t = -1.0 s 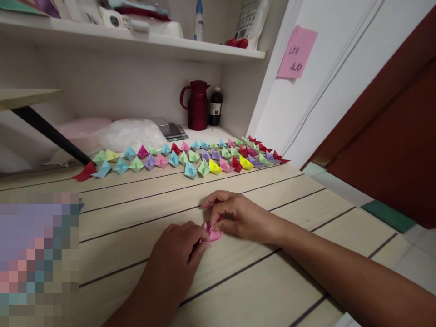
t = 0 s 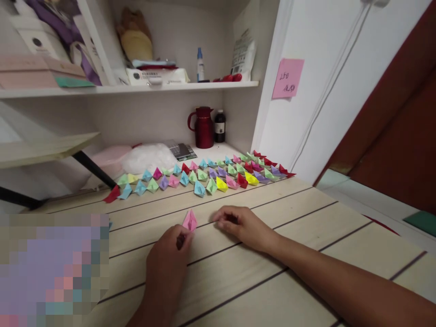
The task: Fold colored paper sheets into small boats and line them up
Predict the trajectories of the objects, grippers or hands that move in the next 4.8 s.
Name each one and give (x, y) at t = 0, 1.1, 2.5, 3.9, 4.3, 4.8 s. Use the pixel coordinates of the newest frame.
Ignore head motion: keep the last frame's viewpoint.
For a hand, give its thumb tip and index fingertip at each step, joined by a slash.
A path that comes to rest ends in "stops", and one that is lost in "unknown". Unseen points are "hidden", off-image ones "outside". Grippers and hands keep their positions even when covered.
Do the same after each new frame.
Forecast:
pink paper boat: (189, 222) (181, 190) (188, 194) stops
left hand: (189, 235)/(189, 243) (185, 194)/(186, 196) (188, 200)/(186, 194) (186, 199)/(187, 202) (188, 198)/(188, 200) (191, 195)/(185, 192)
right hand: (219, 225)/(213, 223) (206, 233)/(206, 233) (207, 234)/(209, 235) stops

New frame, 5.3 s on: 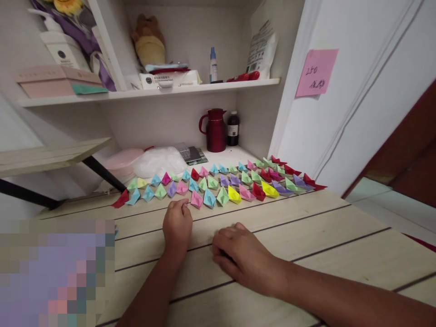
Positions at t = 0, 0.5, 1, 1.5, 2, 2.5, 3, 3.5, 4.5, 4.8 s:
purple paper sheet: (54, 268) (54, 268) (54, 268) (48, 268) (33, 267) (58, 238) (206, 256) (212, 301) (209, 261) (206, 261)
left hand: (184, 207)/(190, 202) (171, 215)/(181, 203) (27, 280)/(50, 258) (75, 289)/(78, 254) (46, 287)/(60, 261) (48, 255)/(58, 241) (195, 250)/(203, 242) (202, 270)/(212, 261) (179, 252)/(179, 224) (200, 269)/(191, 233)
right hand: (218, 258)/(219, 259) (215, 259)/(215, 265) (214, 262)/(217, 269) (214, 262)/(218, 268) (214, 260)/(220, 267) (215, 262)/(212, 258) (227, 259)/(218, 222) (233, 263)/(225, 208) (232, 252)/(228, 239) (230, 254)/(224, 240)

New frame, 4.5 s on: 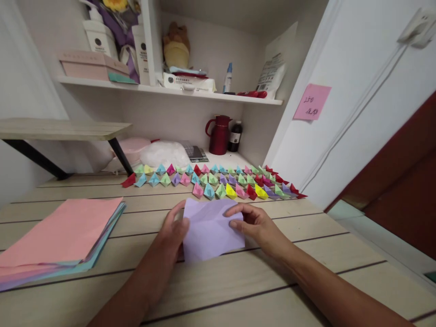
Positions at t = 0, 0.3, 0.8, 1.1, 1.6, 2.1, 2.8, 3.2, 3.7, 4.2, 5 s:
purple paper sheet: (212, 230) (210, 230) (209, 231) (216, 236) (214, 238) (215, 237) (214, 239) (220, 242) (213, 239) stops
left hand: (193, 217)/(187, 203) (205, 234)/(197, 211) (201, 233)/(198, 219) (198, 227)/(192, 233) (202, 228)/(193, 242) (198, 226)/(195, 241) (196, 245)/(211, 246) (191, 250)/(213, 253) (193, 253)/(216, 256) (194, 262)/(222, 248) (199, 269)/(217, 257)
right hand: (231, 224)/(228, 217) (229, 226)/(225, 218) (229, 227)/(227, 226) (231, 222)/(237, 226) (227, 236)/(228, 227) (227, 232)/(229, 223) (237, 245)/(227, 252) (234, 242)/(221, 237) (227, 238)/(234, 238) (226, 237)/(232, 235) (233, 236)/(230, 223)

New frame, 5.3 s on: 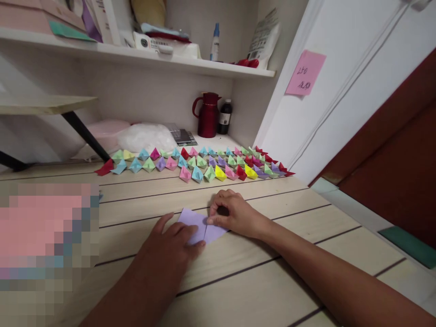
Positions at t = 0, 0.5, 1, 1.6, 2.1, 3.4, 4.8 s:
purple paper sheet: (202, 228) (204, 230) (208, 240) (205, 221) (219, 217) (208, 223) (202, 218)
left hand: (191, 257)/(203, 248) (183, 255)/(204, 239) (196, 251)/(208, 235) (196, 229)/(202, 234) (200, 227)/(203, 242) (194, 253)/(207, 233) (186, 254)/(210, 235)
right hand: (206, 221)/(212, 218) (210, 230)/(216, 223) (213, 235)/(210, 235) (228, 198)/(210, 221) (219, 208)/(226, 211) (235, 225)/(210, 220) (218, 202)/(221, 200)

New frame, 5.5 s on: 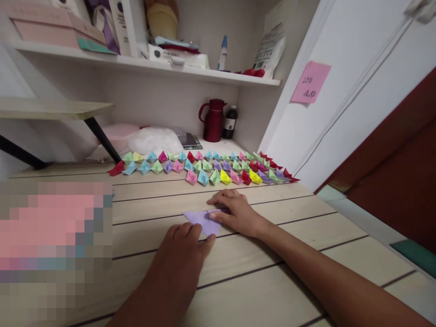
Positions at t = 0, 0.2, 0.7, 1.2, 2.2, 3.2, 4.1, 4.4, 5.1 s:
purple paper sheet: (206, 222) (209, 224) (210, 215) (210, 214) (217, 224) (221, 235) (233, 250) (238, 255) (222, 241)
left hand: (197, 258)/(215, 239) (191, 252)/(212, 242) (199, 224)/(192, 208) (199, 216)/(195, 225) (202, 217)/(194, 235) (213, 222)/(210, 225) (203, 241)/(219, 242) (201, 244)/(217, 246) (196, 234)/(214, 227)
right hand: (210, 217)/(210, 206) (211, 224)/(213, 214) (213, 216)/(221, 213) (216, 218)/(223, 215) (234, 210)/(221, 203) (217, 233)/(219, 220) (228, 237)/(214, 231) (235, 243)/(225, 249) (227, 230)/(215, 224)

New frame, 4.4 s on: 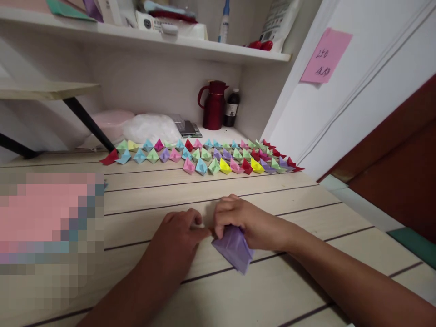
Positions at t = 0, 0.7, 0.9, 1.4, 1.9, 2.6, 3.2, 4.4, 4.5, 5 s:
purple paper sheet: (234, 247) (218, 232) (222, 235) (223, 242) (218, 229) (218, 230) (218, 232) (215, 227) (215, 228) (216, 231)
left hand: (196, 236)/(212, 237) (191, 225)/(210, 218) (192, 231)/(211, 225) (191, 234)/(212, 226) (191, 234)/(208, 229) (181, 238)/(200, 234) (201, 244)/(212, 237) (177, 245)/(204, 234) (176, 247)/(204, 235) (190, 242)/(208, 237)
right hand: (231, 234)/(220, 241) (224, 221)/(211, 215) (223, 223)/(208, 214) (233, 232)/(223, 236) (229, 219)/(218, 218) (219, 222)/(225, 218) (219, 231)/(220, 224) (218, 220)/(211, 200) (220, 218)/(213, 202) (211, 214)/(220, 207)

